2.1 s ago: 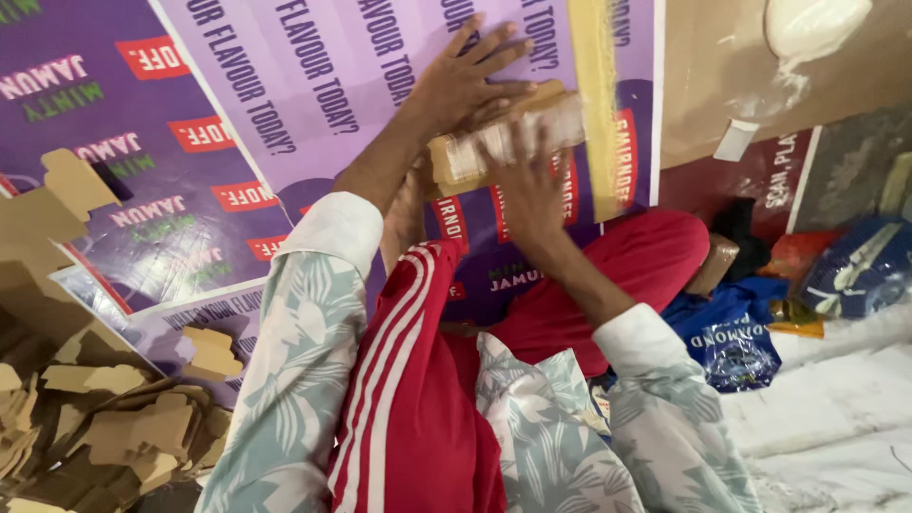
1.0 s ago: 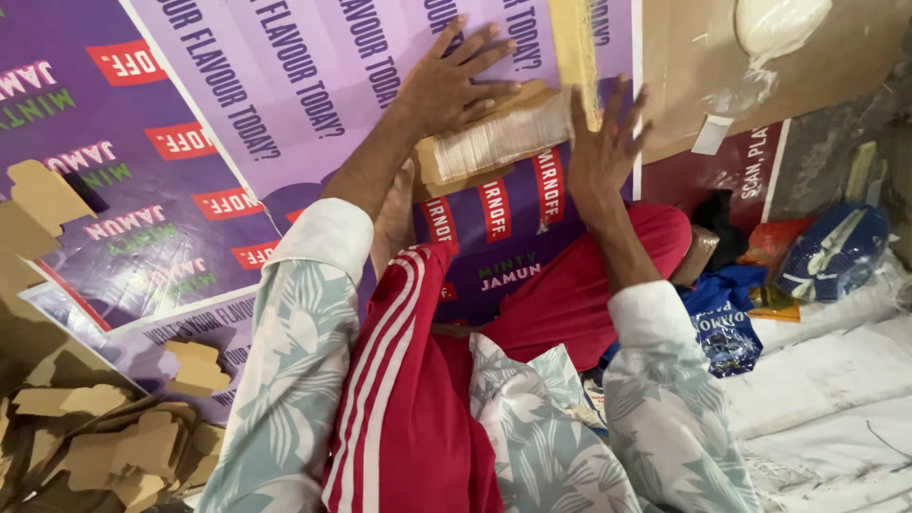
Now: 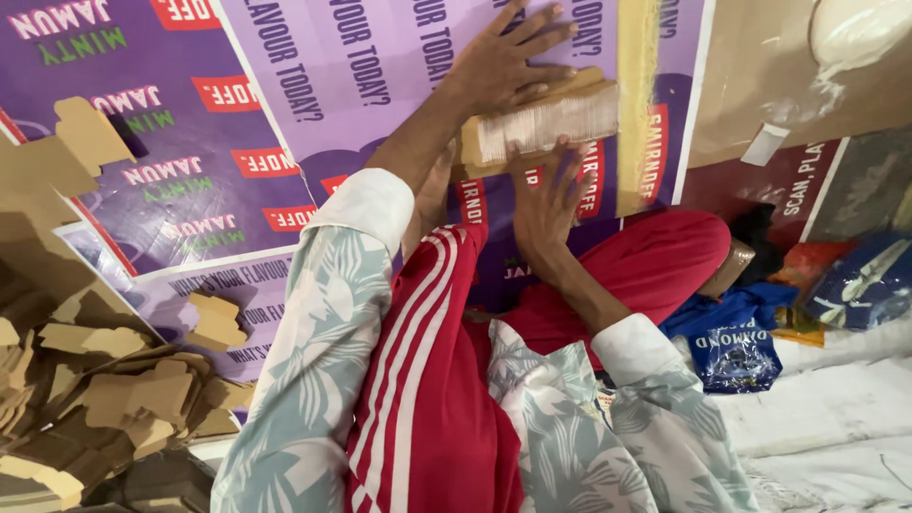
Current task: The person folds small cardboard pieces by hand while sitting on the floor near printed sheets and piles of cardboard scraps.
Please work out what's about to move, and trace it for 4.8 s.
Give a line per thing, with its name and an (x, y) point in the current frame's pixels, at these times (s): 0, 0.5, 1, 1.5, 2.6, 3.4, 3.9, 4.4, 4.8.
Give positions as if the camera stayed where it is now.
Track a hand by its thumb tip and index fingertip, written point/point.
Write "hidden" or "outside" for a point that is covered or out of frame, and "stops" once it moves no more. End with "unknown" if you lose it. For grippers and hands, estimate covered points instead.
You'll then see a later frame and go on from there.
right hand: (529, 190)/(514, 148) (577, 186)/(562, 136) (624, 176)/(626, 117) (632, 162)/(616, 116) (508, 189)/(483, 153) (630, 140)/(618, 87) (711, 126)/(744, 72) (694, 141)/(718, 107) (731, 220)/(753, 237)

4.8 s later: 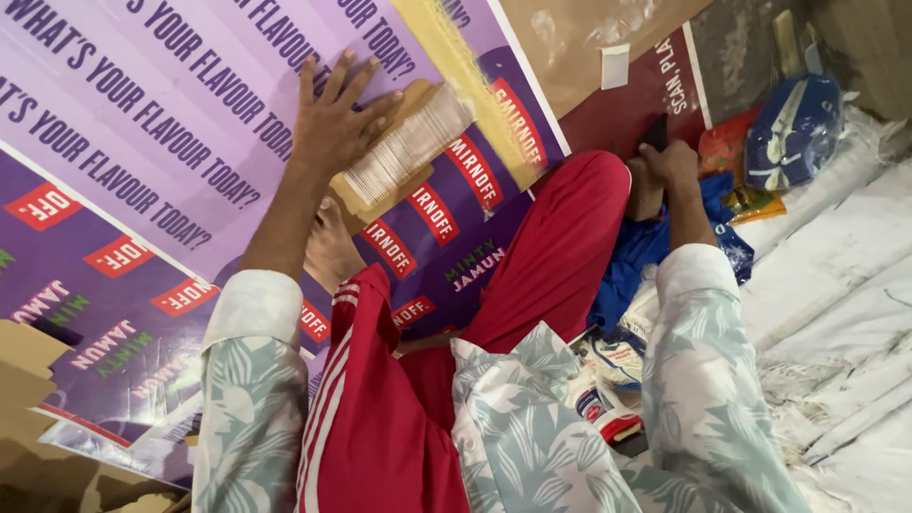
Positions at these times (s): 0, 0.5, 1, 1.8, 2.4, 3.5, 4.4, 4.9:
fanned stack of flat cardboard blanks: (402, 148) (402, 145) (397, 145) (392, 137) (352, 97) (347, 121) (345, 118) (344, 114)
black cloth rag: (660, 140) (688, 147) (689, 161) stops
left hand: (384, 120)/(395, 99) (384, 120)/(394, 94) (379, 119)/(389, 91) (373, 124)/(383, 93) (306, 89)/(270, 43) (361, 267)/(357, 243) (359, 264)/(355, 240) (357, 255)/(348, 230)
right hand: (638, 143)/(667, 149) (698, 135)/(711, 132) (682, 187)/(726, 145) (418, 170)/(442, 116) (402, 64)/(444, 8) (396, 172)/(398, 157) (389, 158)/(390, 148) (381, 150)/(383, 144)

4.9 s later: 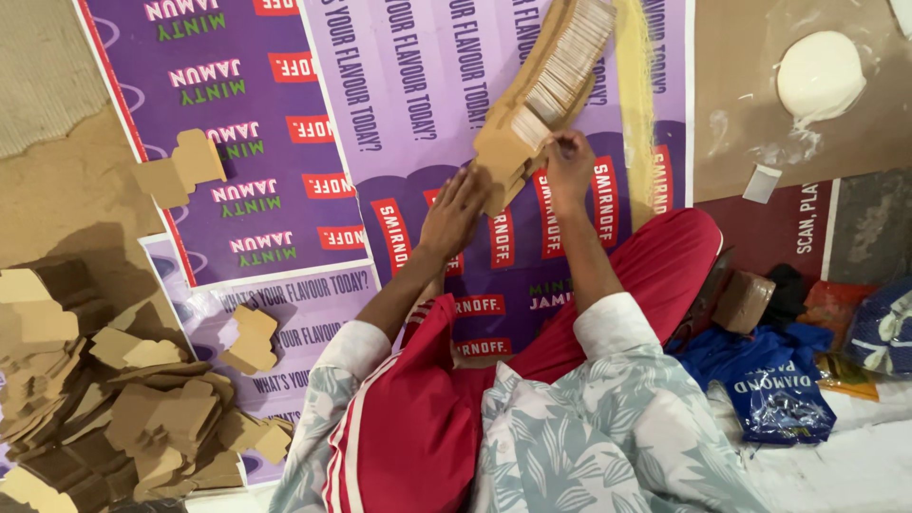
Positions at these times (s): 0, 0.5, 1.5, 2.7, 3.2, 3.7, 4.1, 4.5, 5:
fanned stack of flat cardboard blanks: (546, 94) (550, 97) (536, 73) stops
bundle of folded cardboard pieces: hidden hidden (440, 209) (414, 224) (411, 221) stops
left hand: (479, 210)/(487, 185) (488, 193)/(502, 165) (429, 189)/(433, 198) (421, 201)/(417, 214) (417, 193)/(407, 209) (419, 208)/(408, 201) (412, 210)/(400, 208) (422, 205)/(412, 211) (414, 202)/(409, 209)
right hand: (548, 139)/(551, 137) (560, 116)/(570, 108) (460, 193)/(461, 180) (439, 201)/(431, 175) (442, 208)/(435, 179) (452, 214)/(438, 184) (444, 211)/(431, 189) (436, 213)/(426, 190) (437, 210)/(431, 186)

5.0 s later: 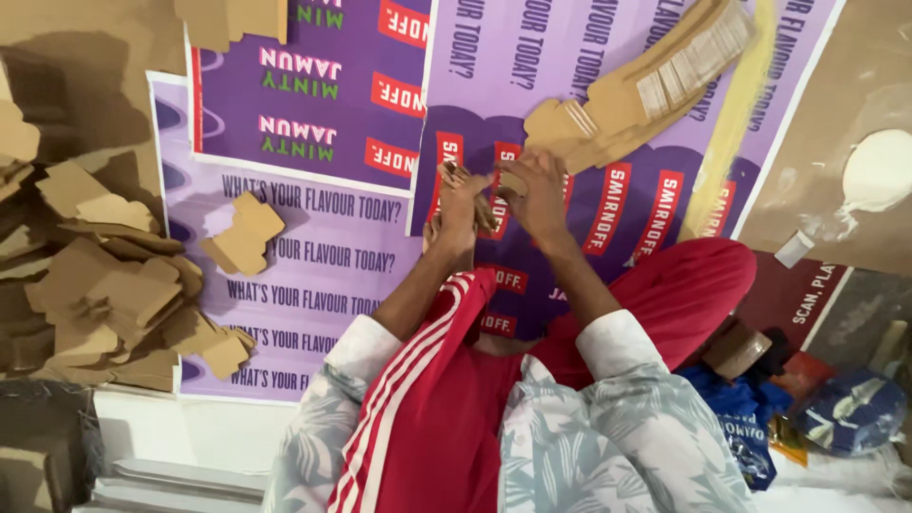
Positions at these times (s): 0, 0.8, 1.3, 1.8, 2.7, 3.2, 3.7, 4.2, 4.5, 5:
bundle of folded cardboard pieces: (470, 197) (486, 195) (463, 195) (481, 180) (472, 187) (477, 200) (478, 192) (478, 189) (492, 190) (453, 197)
left hand: (488, 175)/(478, 181) (501, 190)/(497, 182) (483, 180)/(475, 176) (499, 168)/(494, 170) (486, 175)/(481, 172) (490, 183)/(481, 174) (490, 180)/(485, 174) (487, 175)/(482, 177) (505, 185)/(496, 166) (465, 187)/(455, 174)
right hand: (499, 191)/(504, 165) (524, 174)/(532, 152) (502, 182)/(503, 145) (500, 184)/(501, 178) (519, 186)/(532, 146) (523, 187)/(552, 138) (522, 194)/(547, 146) (508, 184)/(501, 177) (513, 184)/(520, 156) (498, 179)/(500, 143)

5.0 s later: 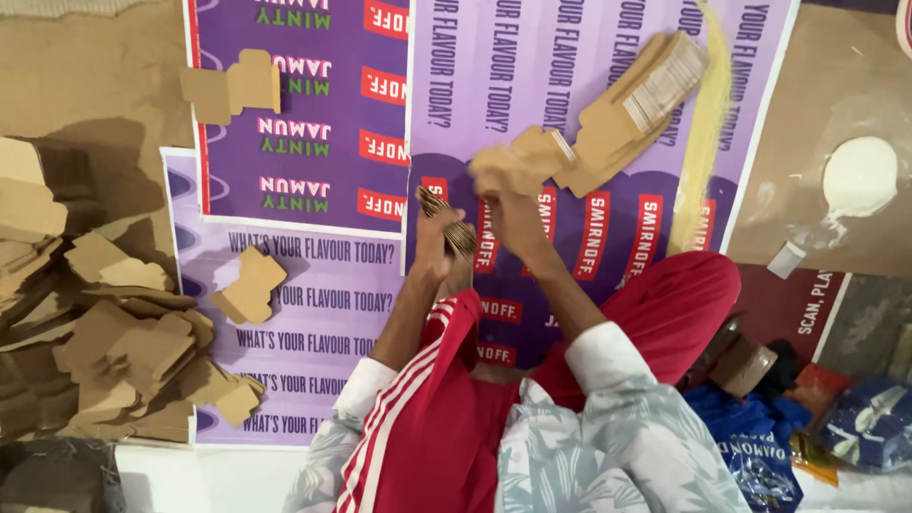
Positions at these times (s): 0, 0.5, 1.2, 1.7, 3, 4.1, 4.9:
bundle of folded cardboard pieces: (447, 222) (457, 211) (443, 228) (457, 226) (518, 196) (523, 199) (473, 219)
left hand: (458, 212)/(447, 201) (464, 196)/(465, 198) (449, 214)/(444, 214) (466, 219)/(457, 199) (531, 190)/(522, 173) (542, 191)/(529, 171) (484, 201)/(477, 192)
right hand: (490, 203)/(488, 169) (495, 206)/(519, 158) (492, 210)/(477, 175) (485, 196)/(485, 185) (555, 180)/(558, 164) (542, 190)/(550, 174) (496, 209)/(497, 194)

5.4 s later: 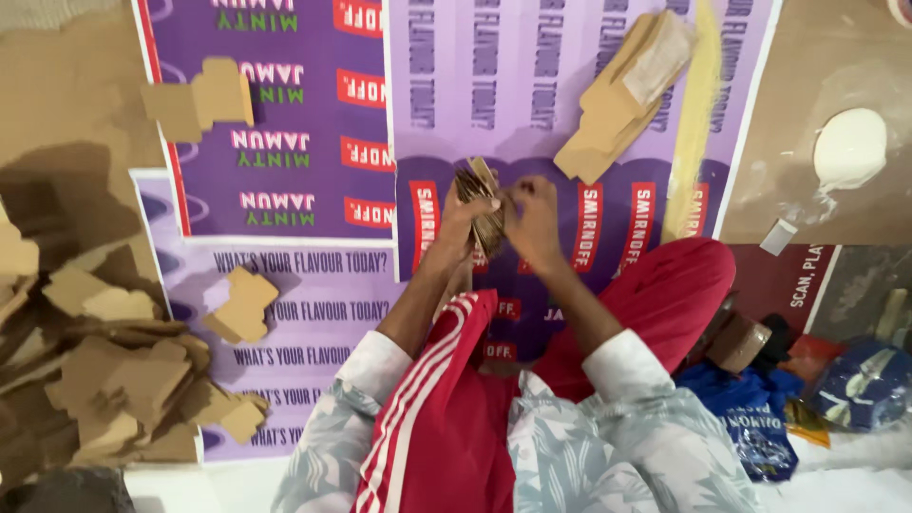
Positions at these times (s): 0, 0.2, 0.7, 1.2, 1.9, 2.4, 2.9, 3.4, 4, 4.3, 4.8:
bundle of folded cardboard pieces: (480, 208) (479, 191) (498, 193) (496, 194) (496, 207) (484, 210) (463, 175) (465, 221) (462, 217) (461, 214) (466, 224)
left hand: (493, 203)/(486, 171) (493, 176)/(485, 165) (509, 178)/(501, 172) (507, 185)/(502, 169) (488, 233)/(477, 202) (476, 216)/(482, 184) (451, 143)/(472, 149) (463, 223)/(462, 203) (422, 181)/(452, 191) (436, 185)/(454, 193) (452, 237)/(450, 211)
right hand: (508, 201)/(504, 193) (498, 192)/(501, 183) (559, 178)/(584, 125) (516, 191)/(513, 185) (541, 176)/(511, 190) (487, 237)/(498, 194) (464, 189)/(479, 147) (475, 214)/(472, 205) (457, 265)/(467, 223) (536, 191)/(543, 155) (480, 233)/(475, 208)

